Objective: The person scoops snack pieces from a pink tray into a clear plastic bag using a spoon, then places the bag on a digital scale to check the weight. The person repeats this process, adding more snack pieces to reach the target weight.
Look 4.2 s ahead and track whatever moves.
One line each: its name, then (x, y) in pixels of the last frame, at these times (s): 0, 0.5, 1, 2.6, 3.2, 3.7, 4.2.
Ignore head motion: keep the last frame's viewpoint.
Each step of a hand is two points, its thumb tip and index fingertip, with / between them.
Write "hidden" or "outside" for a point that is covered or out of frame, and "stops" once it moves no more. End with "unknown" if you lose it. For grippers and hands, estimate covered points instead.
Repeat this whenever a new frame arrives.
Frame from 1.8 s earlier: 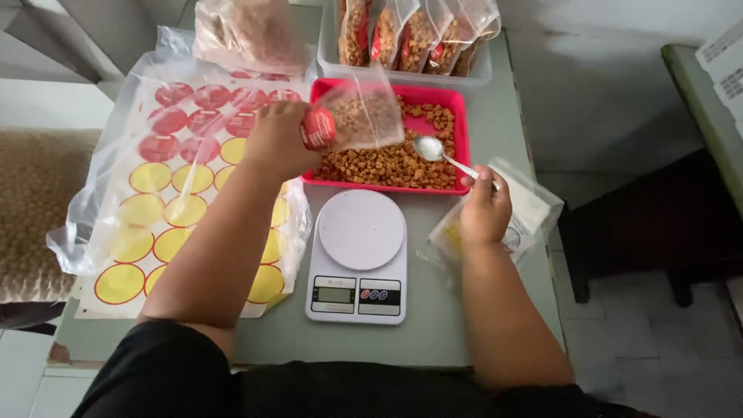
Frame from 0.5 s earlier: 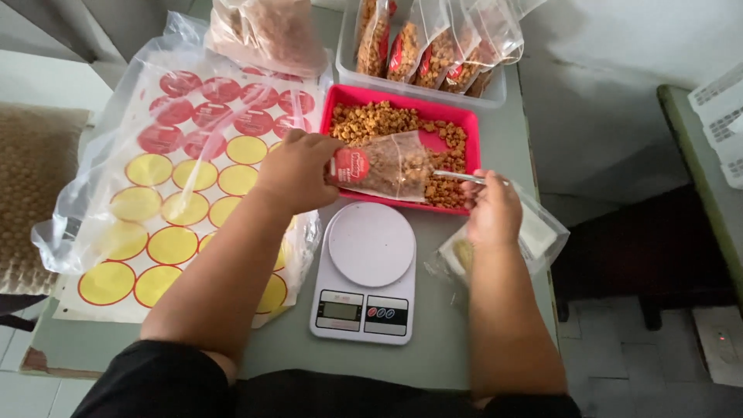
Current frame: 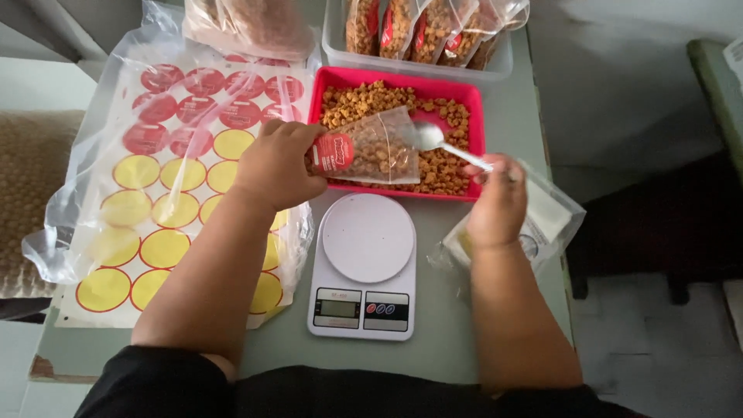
clear snack pouch with red label: (367, 149) (382, 148) (337, 164) hidden (334, 188) (335, 176) (332, 164)
metal spoon: (453, 150) (476, 147) (441, 165) (478, 205) (474, 200) (466, 191) (469, 187)
left hand: (320, 179)/(323, 132) (337, 181)/(328, 157) (363, 162)/(358, 157) unknown
right hand: (503, 162)/(488, 160) (530, 163)/(516, 160) (481, 204)/(469, 193) (446, 258)/(459, 252) (524, 218)/(505, 204) (519, 200)/(500, 194) (504, 190)/(488, 189)

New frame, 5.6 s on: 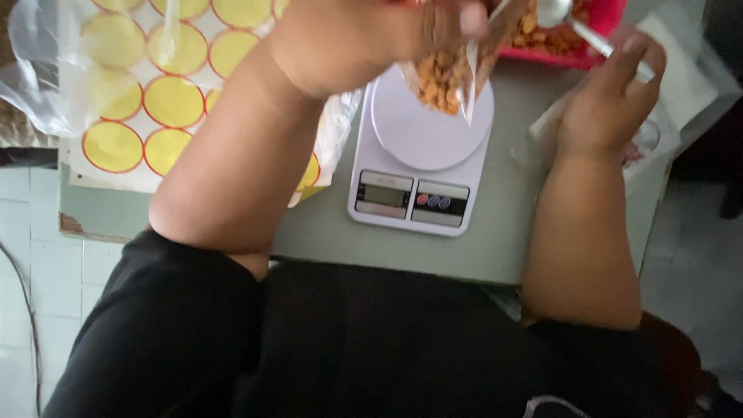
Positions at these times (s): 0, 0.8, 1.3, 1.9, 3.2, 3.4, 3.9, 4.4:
clear snack pouch with red label: hidden outside outside (504, 28) (494, 25) (493, 27) stops

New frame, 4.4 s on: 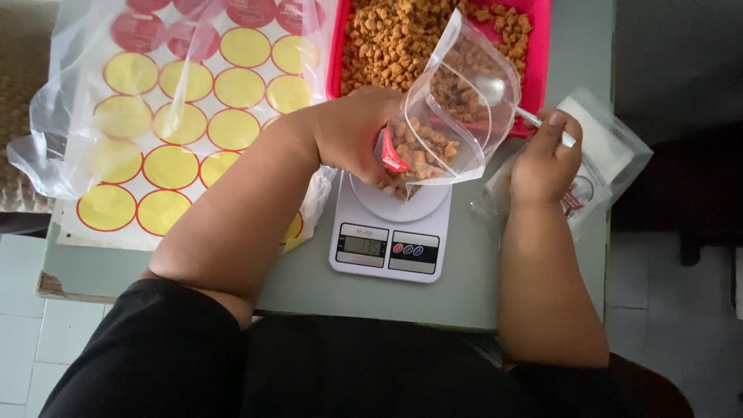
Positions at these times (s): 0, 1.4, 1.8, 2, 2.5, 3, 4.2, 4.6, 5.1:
clear snack pouch with red label: (443, 116) (449, 55) (406, 4) outside outside (381, 10) outside outside (412, 9)
metal spoon: (522, 113) (546, 114) (517, 117) (520, 114) (509, 106) (472, 47) outside (513, 22) (538, 24)
left hand: (392, 198)/(430, 143) (414, 120)/(379, 54) (389, 71)/(376, 29) (334, 11)/outside (323, 14)/outside (335, 27)/outside (370, 56)/outside (358, 64)/outside (354, 67)/outside
right hand: (563, 119)/(542, 116) (585, 129)/(564, 122) (553, 125)/(542, 119) (552, 123)/(544, 116) (561, 115)/(541, 109) (548, 22)/(511, 36) outside (547, 8)/(555, 2) (578, 15)/(581, 8)

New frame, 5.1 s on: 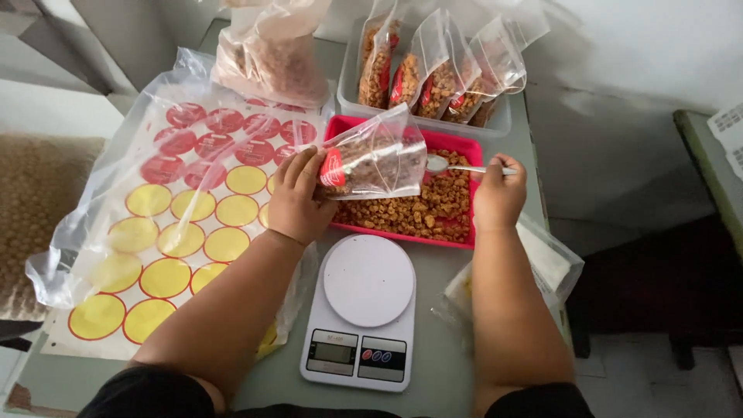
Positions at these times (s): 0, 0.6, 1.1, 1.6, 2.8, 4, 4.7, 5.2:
metal spoon: (467, 168) (492, 160) (489, 154) (445, 172) (464, 170) (442, 176) (481, 164) (476, 157)
right hand: (493, 163)/(495, 159) (536, 155)/(539, 148) (523, 161)/(526, 151) (463, 168)/(464, 165) (496, 165)/(498, 161) (462, 167)/(461, 165) (524, 158)/(524, 154) (516, 160)/(517, 153)

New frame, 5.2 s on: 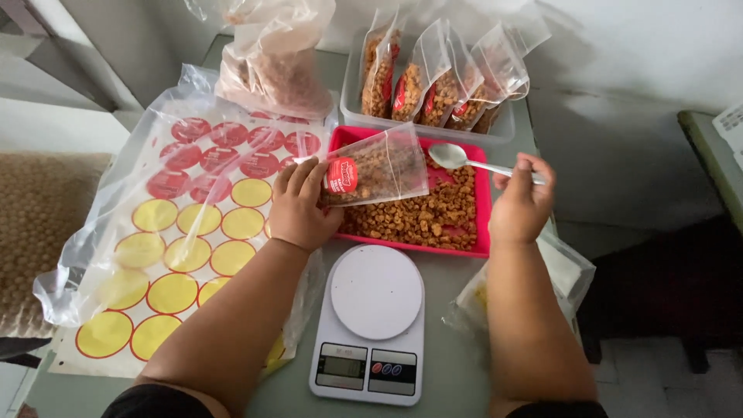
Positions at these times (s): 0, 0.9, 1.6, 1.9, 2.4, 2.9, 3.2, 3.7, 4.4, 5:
metal spoon: (481, 165) (480, 171) (446, 180) (450, 179) (481, 172) (481, 180) (478, 179) (448, 176) (465, 183) (485, 178)
right hand: (521, 166)/(522, 159) (518, 162)/(520, 161) (465, 175)/(465, 170) (478, 167)/(478, 168) (518, 163)/(517, 160) (514, 169)/(514, 164) (513, 168)/(513, 164) (477, 177)/(474, 170) (498, 168)/(498, 166) (525, 168)/(525, 164)

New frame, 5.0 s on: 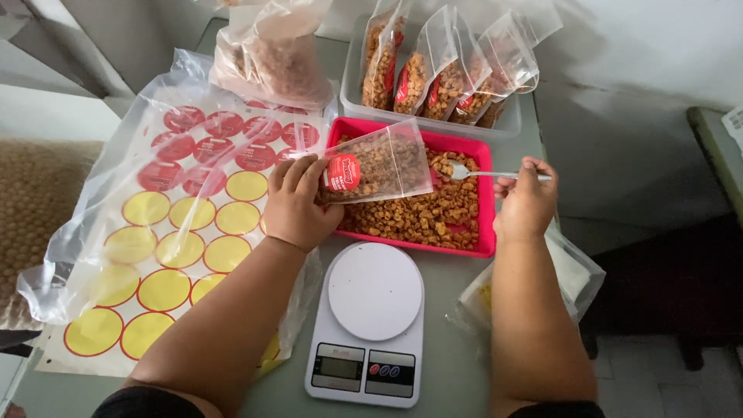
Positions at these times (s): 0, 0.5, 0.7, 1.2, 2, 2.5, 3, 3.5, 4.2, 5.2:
metal spoon: (490, 174) (454, 176) (487, 163) (466, 181) (484, 175) (480, 171) (475, 170) (465, 179) (488, 176) (502, 168)
right hand: (532, 165)/(532, 160) (489, 168)/(487, 161) (523, 169)/(529, 160) (489, 170)/(487, 164) (525, 164)/(524, 161) (521, 160)/(518, 157) (495, 167)/(497, 159) (493, 166)/(492, 164) (524, 166)/(522, 160) (546, 161)/(548, 151)

